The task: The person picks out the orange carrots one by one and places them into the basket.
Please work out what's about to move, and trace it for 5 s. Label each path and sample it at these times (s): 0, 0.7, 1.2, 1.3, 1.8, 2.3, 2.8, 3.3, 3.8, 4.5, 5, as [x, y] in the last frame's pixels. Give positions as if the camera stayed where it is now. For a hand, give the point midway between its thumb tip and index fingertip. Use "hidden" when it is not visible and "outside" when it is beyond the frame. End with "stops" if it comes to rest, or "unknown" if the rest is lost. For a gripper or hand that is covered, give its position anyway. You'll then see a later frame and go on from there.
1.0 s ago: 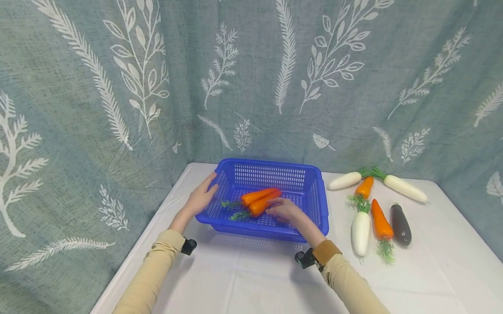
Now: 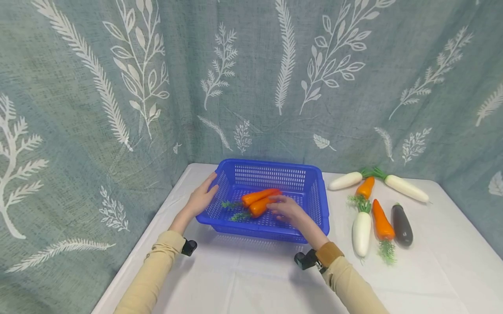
right hand: [258, 201] [262, 195] [266, 190] [267, 190] [276, 189] [288, 185] [315, 180] [342, 184] [364, 191] [367, 206] [364, 212]

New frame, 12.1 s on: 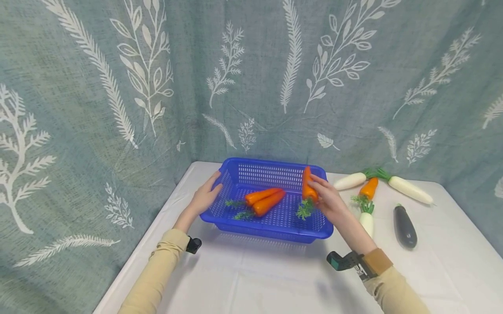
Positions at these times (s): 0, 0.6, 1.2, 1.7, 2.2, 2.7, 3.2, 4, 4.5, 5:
long orange carrot with green top: [309, 187] [297, 192] [290, 197] [287, 200] [285, 206] [282, 209] [280, 205] stops
right hand: [298, 178] [287, 182] [278, 187] [273, 190] [271, 197] [268, 204] [268, 203] [268, 203] [269, 201] [271, 199]

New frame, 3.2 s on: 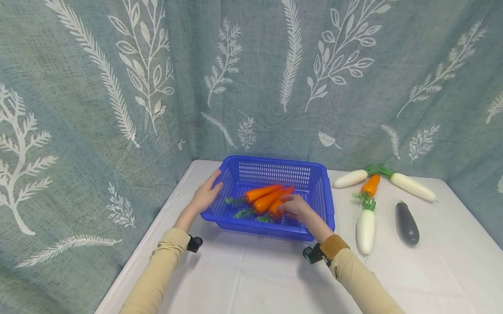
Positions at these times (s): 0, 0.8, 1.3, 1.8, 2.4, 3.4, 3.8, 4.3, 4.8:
right hand: [268, 203] [268, 203] [270, 201] [271, 199] [272, 196] [288, 185] [317, 175] [337, 190] [333, 199]

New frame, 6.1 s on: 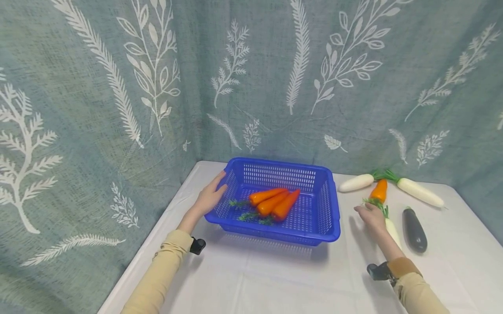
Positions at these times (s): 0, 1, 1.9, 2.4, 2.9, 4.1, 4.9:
light orange carrot with green top: [379, 191] [379, 191] [380, 191] [379, 191] [372, 194] [366, 201] [367, 202]
white radish with green top: [391, 233] [409, 242] [405, 238] stops
right hand: [349, 205] [360, 207] [368, 196] [368, 190] [366, 193] [350, 196] [352, 196]

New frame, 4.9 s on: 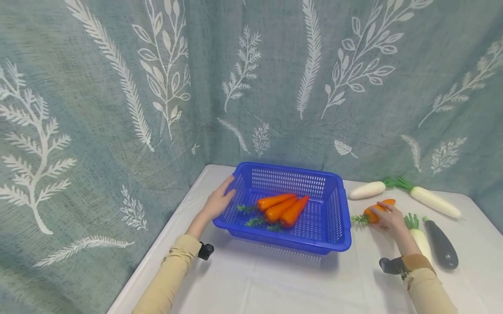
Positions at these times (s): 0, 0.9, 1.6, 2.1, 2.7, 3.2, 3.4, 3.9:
light orange carrot with green top: [380, 210] [392, 192] [378, 189] [360, 187] [341, 186] [326, 187] [322, 189] [313, 196]
right hand: [363, 204] [373, 186] [362, 184] [346, 181] [330, 183] [316, 184] [312, 186] [302, 192]

